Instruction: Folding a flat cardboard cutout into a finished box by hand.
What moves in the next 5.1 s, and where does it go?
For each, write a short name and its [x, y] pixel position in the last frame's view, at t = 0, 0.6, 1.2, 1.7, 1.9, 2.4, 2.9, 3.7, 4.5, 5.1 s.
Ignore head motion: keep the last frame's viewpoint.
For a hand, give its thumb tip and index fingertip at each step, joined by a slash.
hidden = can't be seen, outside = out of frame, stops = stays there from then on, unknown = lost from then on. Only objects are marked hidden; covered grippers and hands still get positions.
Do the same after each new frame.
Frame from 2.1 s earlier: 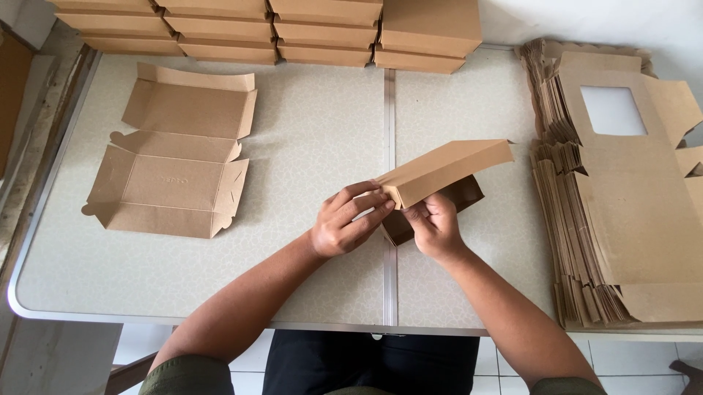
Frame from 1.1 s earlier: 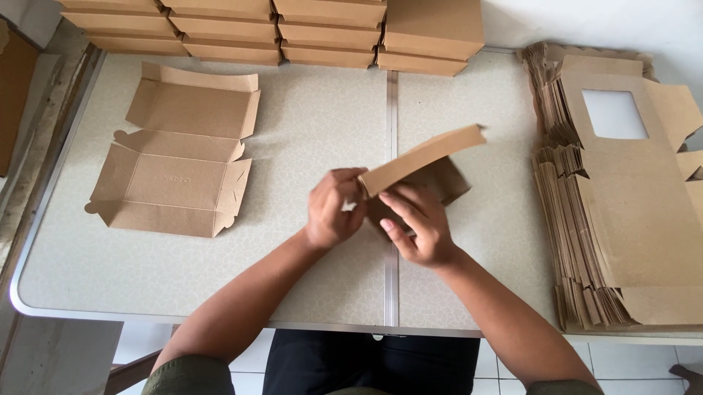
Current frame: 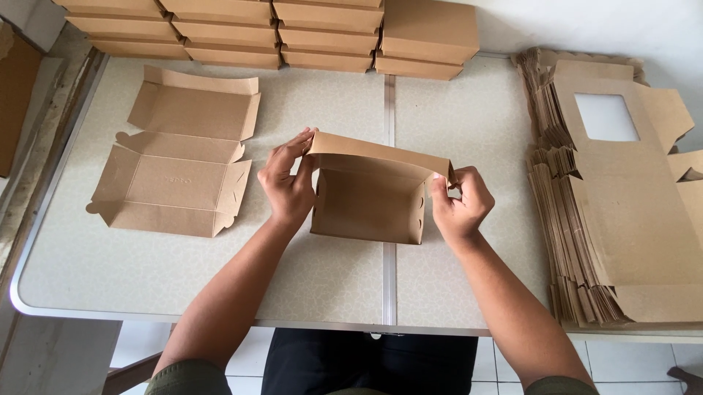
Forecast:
brown cardboard clamshell box: [376, 189] [384, 181] [352, 151] [351, 154] [351, 155] [352, 153] [357, 150] [349, 155] [347, 166] [342, 166]
left hand: [313, 149]/[314, 144] [334, 161]/[307, 163] [371, 196]/[368, 194] [382, 200]/[377, 202] [383, 201]/[378, 203] [381, 199]/[375, 205] [381, 197]/[380, 206] [378, 200]/[382, 200] [389, 216]/[397, 198] [389, 212]/[389, 203]
right hand: [443, 171]/[448, 188] [457, 167]/[459, 185] [394, 200]/[398, 202] [395, 203]/[396, 203] [393, 203]/[394, 202] [391, 203]/[390, 203] [395, 200]/[394, 200] [395, 201]/[394, 200] [400, 201]/[403, 201] [388, 200]/[394, 204]

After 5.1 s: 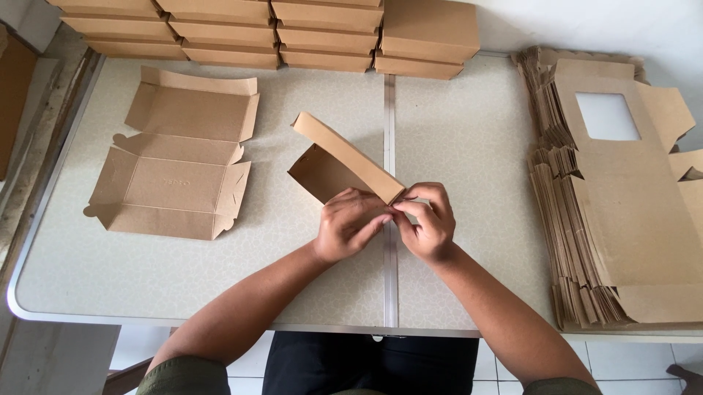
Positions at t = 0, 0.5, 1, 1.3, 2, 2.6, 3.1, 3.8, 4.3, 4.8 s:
brown cardboard clamshell box: [343, 169] [344, 146] [342, 149] [378, 159] [389, 167] [398, 173] [386, 170] [370, 171] [373, 168] [377, 172]
left hand: [391, 216]/[391, 206] [360, 188]/[354, 192] [384, 204]/[382, 195] [329, 160]/[319, 136] [344, 178]/[327, 122] [369, 208]/[334, 129] [354, 183]/[327, 129] [332, 169]/[321, 140] [334, 171]/[331, 135] [344, 176]/[339, 143]
right hand: [390, 203]/[395, 207] [380, 197]/[396, 179] [392, 189]/[406, 159] [438, 169]/[450, 148] [441, 166]/[445, 136] [434, 168]/[437, 135] [429, 166]/[425, 146] [421, 170]/[414, 152] [424, 189]/[420, 152] [409, 193]/[421, 149]

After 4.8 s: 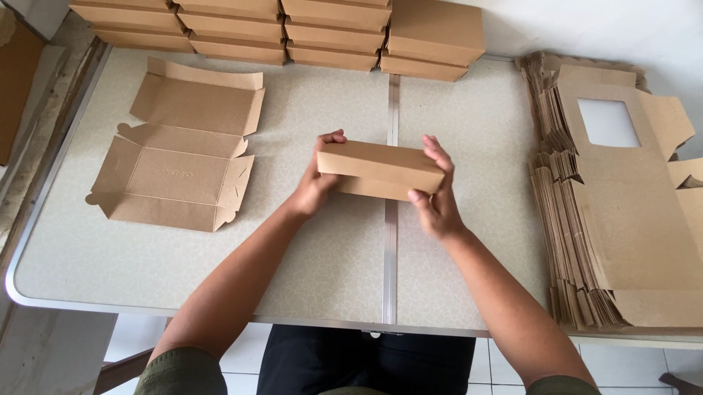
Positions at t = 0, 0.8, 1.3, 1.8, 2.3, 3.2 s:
brown cardboard clamshell box: [380, 169] [394, 167] [388, 150] [383, 156] [401, 168] [380, 140]
left hand: [347, 171]/[344, 139] [371, 186]/[350, 148] [372, 183]/[358, 160] [365, 181]/[348, 160] [376, 197]/[366, 165] [356, 166]/[344, 141]
right hand: [411, 190]/[424, 147] [431, 173]/[452, 141] [355, 236]/[393, 160] [390, 190]/[431, 136] [436, 163]/[471, 126] [407, 175]/[422, 164]

